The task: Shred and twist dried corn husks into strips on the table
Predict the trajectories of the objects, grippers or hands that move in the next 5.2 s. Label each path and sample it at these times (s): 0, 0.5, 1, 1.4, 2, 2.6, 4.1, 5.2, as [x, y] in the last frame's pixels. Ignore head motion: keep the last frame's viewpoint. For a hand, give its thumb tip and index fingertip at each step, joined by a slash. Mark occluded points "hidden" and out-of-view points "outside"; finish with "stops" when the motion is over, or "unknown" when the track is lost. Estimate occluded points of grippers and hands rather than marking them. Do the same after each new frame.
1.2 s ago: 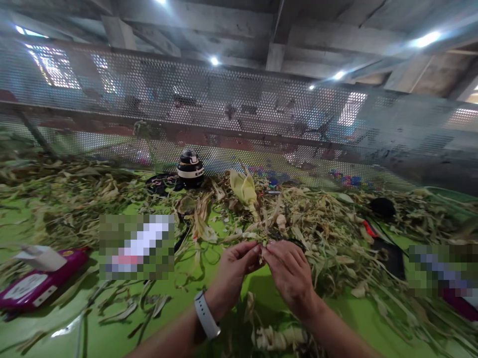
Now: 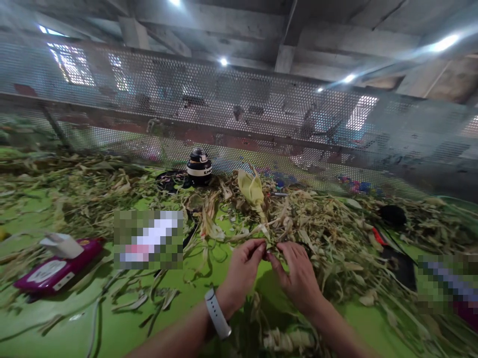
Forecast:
left hand: [270, 246]/[270, 244] [273, 247]/[278, 247] [276, 251]/[277, 263] [272, 254]/[274, 264] [272, 255]/[273, 263] [279, 255]/[277, 258] [269, 256]/[268, 266] [271, 257]/[270, 266]
right hand: [272, 255]/[273, 248] [278, 253]/[275, 254] [281, 254]/[276, 256] stops

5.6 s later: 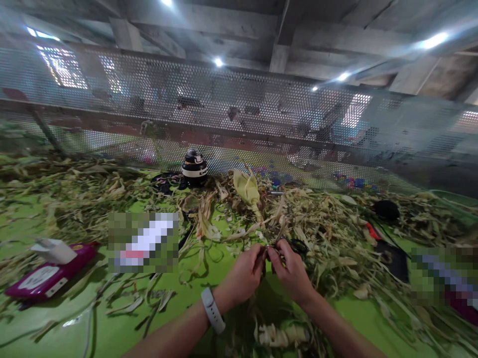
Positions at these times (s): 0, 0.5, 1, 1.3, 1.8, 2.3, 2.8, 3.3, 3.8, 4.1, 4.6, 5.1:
thin twisted corn husk strip: [267, 250] [266, 249] [266, 249] [266, 249] [266, 249] [265, 246] [258, 231] [258, 230] [288, 272] [286, 273] [270, 255] [264, 243]
left hand: [267, 255]/[266, 264] [266, 255]/[267, 263] [265, 256]/[267, 263] [265, 256]/[267, 264] [265, 256]/[268, 263] [265, 249]/[262, 259] [251, 231]/[249, 233] [250, 232]/[250, 234] [275, 275]/[274, 287] [278, 274]/[271, 289] [262, 261]/[255, 272] [255, 249]/[250, 258]
right hand: [270, 250]/[271, 256] [270, 249]/[275, 260] [269, 250]/[273, 260] [269, 249]/[272, 259] [269, 250]/[273, 260] [272, 246]/[275, 259] [292, 226]/[290, 239] [281, 235]/[281, 235] [294, 232]/[288, 237] [318, 222]/[316, 229] [349, 221]/[352, 226] [290, 232]/[289, 241]

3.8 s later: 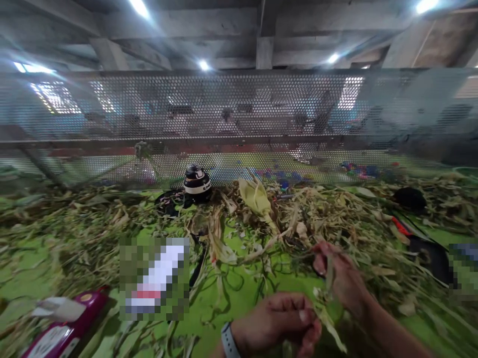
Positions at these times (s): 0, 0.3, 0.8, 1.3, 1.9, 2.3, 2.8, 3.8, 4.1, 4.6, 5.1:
thin twisted corn husk strip: [323, 303] [320, 301] [296, 278] [288, 268] [273, 265] [267, 258] [271, 257] [263, 251] [266, 253] [265, 250] [259, 248]
small black scissors: [317, 268] [317, 268] [317, 268] [317, 268] [317, 268] [317, 268] [317, 268] [323, 273] [330, 259] [323, 281] [323, 281]
left hand: [313, 318]/[311, 329] [313, 310]/[307, 327] [289, 288]/[282, 301] [280, 279]/[276, 289] [264, 262]/[258, 271] [263, 259]/[262, 262] [266, 258]/[267, 261] [259, 250]/[258, 250] [261, 250]/[260, 250] [260, 250]/[257, 250] [252, 245]/[253, 246]
right hand: [319, 248]/[312, 253] [343, 232]/[342, 240] [379, 227]/[385, 233] [315, 251]/[315, 260] [289, 289]/[290, 290] [297, 269]/[294, 265] [322, 255]/[317, 254] [328, 270]/[328, 268] [332, 257]/[331, 253] [317, 258]/[312, 257] outside

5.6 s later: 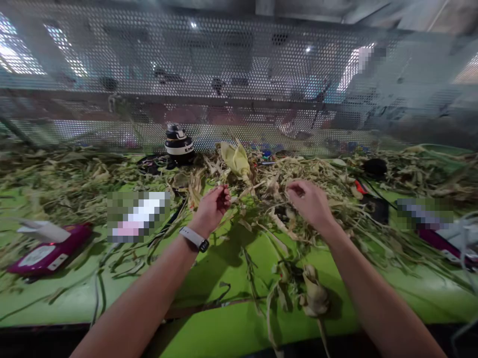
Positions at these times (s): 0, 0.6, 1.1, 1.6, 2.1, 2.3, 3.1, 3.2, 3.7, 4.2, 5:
thin twisted corn husk strip: [233, 194] [231, 197] [225, 198] [228, 198] [232, 198] [233, 199] [237, 204] [237, 204] [237, 205] [236, 203] [239, 198]
left hand: [224, 188]/[226, 188] [224, 192]/[224, 192] [218, 190]/[217, 192] [218, 190]/[218, 193] [220, 191]/[222, 195] [225, 193]/[225, 197] [235, 202]/[233, 208] [236, 202]/[233, 209] [237, 205]/[236, 209] [235, 202]/[233, 207] [235, 203]/[233, 207]
right hand: [290, 192]/[286, 190] [279, 199]/[278, 202] [272, 205]/[270, 208] [243, 209]/[242, 207] [243, 194]/[244, 198] [238, 202]/[244, 205] [239, 204]/[244, 207] [239, 205]/[244, 207] [240, 205]/[244, 207] [240, 206]/[243, 207] [248, 195]/[251, 201]

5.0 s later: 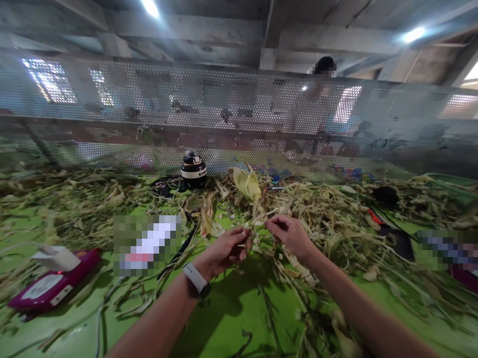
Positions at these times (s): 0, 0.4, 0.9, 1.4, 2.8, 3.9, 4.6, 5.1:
left hand: [253, 232]/[249, 235] [253, 232]/[248, 236] [249, 228]/[243, 233] [248, 229]/[246, 239] [260, 238]/[256, 242] [245, 230]/[247, 238] [250, 233]/[245, 243] [247, 237]/[247, 246]
right hand: [265, 224]/[268, 230] [266, 224]/[268, 230] [264, 227]/[269, 233] [271, 221]/[272, 225] [266, 234]/[265, 235] [272, 224]/[273, 227] [282, 218]/[284, 223] [283, 217]/[286, 221]

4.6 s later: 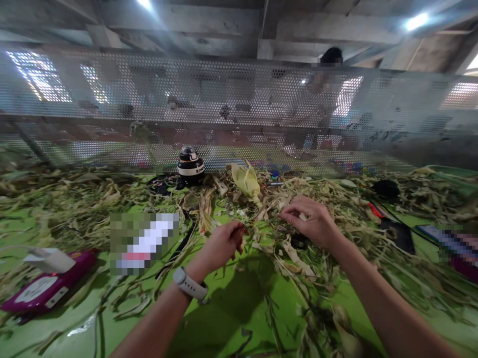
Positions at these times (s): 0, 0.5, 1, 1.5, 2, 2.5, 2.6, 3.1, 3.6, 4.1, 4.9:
thin twisted corn husk strip: [256, 225] [258, 225] [255, 226] [270, 256] [270, 250] [248, 218] [225, 198] [251, 220] [249, 231] [249, 232] [244, 225]
left hand: [248, 230]/[244, 240] [246, 234]/[246, 243] [238, 244]/[244, 251] [262, 267]/[258, 279] [267, 258]/[260, 267] [238, 225]/[238, 225] [222, 210]/[221, 209] [246, 227]/[246, 228] [249, 227]/[247, 233] [244, 227]/[247, 236] [227, 229]/[232, 233]
right hand: [281, 214]/[283, 219] [283, 213]/[286, 217] [284, 216]/[285, 219] [290, 227]/[292, 228] [293, 211]/[295, 214] [267, 239]/[274, 242] [273, 236]/[280, 240] [268, 232]/[261, 220] [257, 236]/[253, 242] [263, 238]/[258, 243] [267, 228]/[269, 233]

